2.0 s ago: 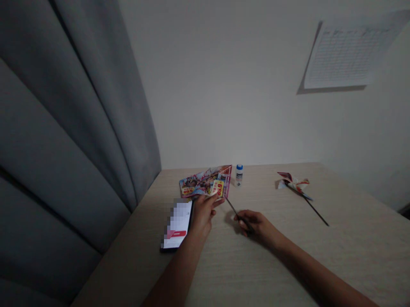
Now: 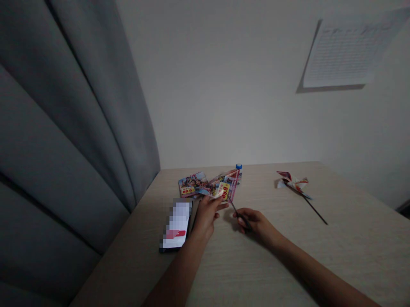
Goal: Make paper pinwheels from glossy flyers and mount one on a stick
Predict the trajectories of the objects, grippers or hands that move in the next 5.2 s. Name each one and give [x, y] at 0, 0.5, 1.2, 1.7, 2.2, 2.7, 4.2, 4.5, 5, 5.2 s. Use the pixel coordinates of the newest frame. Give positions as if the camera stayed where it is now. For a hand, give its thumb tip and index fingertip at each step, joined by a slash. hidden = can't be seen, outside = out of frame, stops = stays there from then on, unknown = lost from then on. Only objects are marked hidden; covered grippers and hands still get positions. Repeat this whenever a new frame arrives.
square glossy flyer sheet: [224, 186] [226, 187] [226, 187] [227, 188] [228, 189] [227, 191] [228, 192] [220, 189] [233, 196] [237, 194]
black-handled scissors: [238, 213] [238, 212] [238, 212] [238, 211] [238, 211] [238, 211] [239, 209] [245, 207] [257, 191] [257, 195]
left hand: [225, 197]/[220, 195] [226, 198]/[222, 196] [226, 199]/[222, 197] [228, 200]/[223, 198] [229, 200]/[225, 198] [229, 201]/[225, 198] [229, 201]/[225, 197] [223, 197]/[219, 193] [226, 202]/[224, 201] [227, 203]/[226, 203]
right hand: [237, 220]/[235, 219] [238, 219]/[234, 217] [238, 219]/[234, 217] [238, 218]/[234, 216] [238, 216]/[234, 215] [237, 216]/[234, 216] [237, 213]/[235, 215] [243, 213]/[241, 210] [258, 199]/[257, 188] [257, 200]/[255, 190]

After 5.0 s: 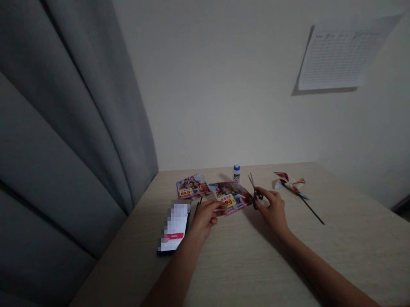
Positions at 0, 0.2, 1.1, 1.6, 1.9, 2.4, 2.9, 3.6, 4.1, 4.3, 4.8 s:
square glossy flyer sheet: [231, 197] [235, 195] [232, 193] [232, 194] [232, 193] [218, 184] [211, 182] stops
black-handled scissors: [255, 192] [254, 196] [251, 198] [249, 199] [250, 199] [244, 201] [240, 212] [239, 216] stops
left hand: [224, 203]/[223, 203] [225, 204]/[224, 204] [227, 204]/[227, 201] [234, 207]/[234, 206] [232, 207]/[231, 204] [221, 199]/[220, 198] [215, 196]/[213, 196] stops
right hand: [256, 200]/[255, 189] [255, 201]/[253, 191] [245, 203]/[248, 196] [243, 204]/[245, 197] [242, 204]/[243, 197] [240, 209]/[238, 202] [238, 218]/[241, 219] [237, 222]/[239, 222] stops

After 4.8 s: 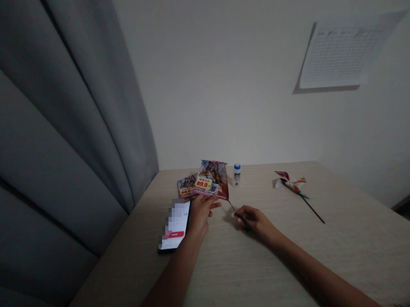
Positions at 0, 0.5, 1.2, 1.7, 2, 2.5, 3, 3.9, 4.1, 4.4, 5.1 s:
square glossy flyer sheet: [213, 179] [213, 179] [215, 179] [217, 180] [218, 181] [221, 182] [220, 185] [223, 186] [223, 186] [225, 186] [223, 191]
left hand: [217, 196]/[214, 194] [217, 196]/[214, 194] [219, 196]/[214, 195] [222, 197]/[217, 196] [221, 197]/[217, 196] [224, 198]/[220, 196] [223, 198]/[220, 196] stops

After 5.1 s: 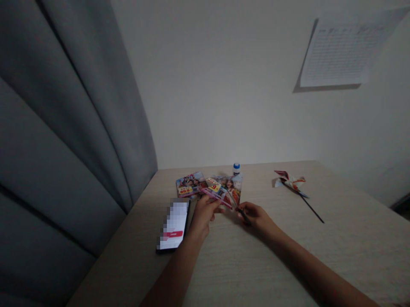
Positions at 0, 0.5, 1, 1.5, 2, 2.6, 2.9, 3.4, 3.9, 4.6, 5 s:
square glossy flyer sheet: [222, 190] [215, 190] [221, 192] [225, 196] [229, 199] [236, 208] stops
black-handled scissors: [239, 210] [253, 202] [261, 192] [259, 191] [265, 191] stops
glue bottle with blue cap: [236, 171] [236, 171] [236, 171] [236, 171] [236, 171] [236, 171] [236, 171] [236, 171] [237, 173] [248, 168] [249, 180]
left hand: [224, 200]/[221, 197] [221, 199]/[218, 196] [224, 202]/[221, 198] [231, 206]/[229, 207] [233, 205]/[232, 213] [229, 210]/[232, 202] [232, 222]/[233, 206] [231, 221]/[234, 208] [231, 222]/[234, 208] [232, 222]/[234, 208] [232, 223]/[232, 206]
right hand: [236, 215]/[237, 213] [252, 210]/[251, 201] [265, 195]/[264, 195] [268, 194]/[263, 197] [245, 210]/[236, 203] [254, 216]/[244, 211] [252, 208]/[245, 206] [248, 197]/[243, 194] [242, 185]/[232, 176] [255, 179]/[243, 168] [252, 189]/[244, 180]

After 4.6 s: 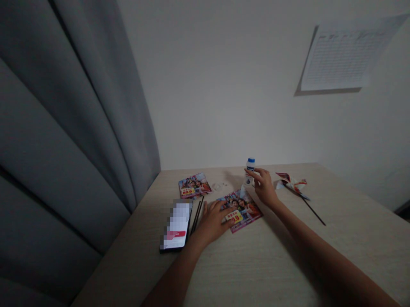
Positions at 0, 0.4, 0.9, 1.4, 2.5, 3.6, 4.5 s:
glue bottle with blue cap: [250, 171] [250, 183] [251, 186] [244, 190] [253, 186] [251, 179] [249, 178]
left hand: [234, 224]/[236, 210] [234, 224]/[234, 207] [235, 224]/[232, 206] [232, 219]/[231, 207] [231, 220]/[232, 206] [231, 220]/[231, 206] [230, 217]/[227, 205]
right hand: [257, 181]/[245, 170] [253, 191]/[245, 182] [250, 190]/[249, 188] [240, 198]/[244, 200] [250, 191]/[249, 182] [253, 187]/[246, 181] [247, 220]/[242, 217]

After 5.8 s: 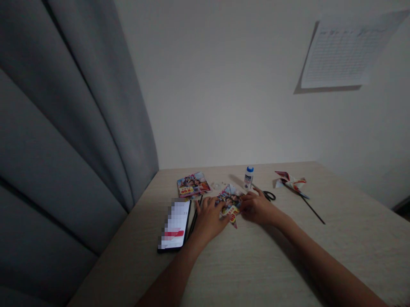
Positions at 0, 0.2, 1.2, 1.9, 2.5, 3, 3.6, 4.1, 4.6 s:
right hand: [245, 214]/[241, 214] [241, 209]/[241, 212] [239, 205]/[238, 206] [239, 210]/[236, 205] stops

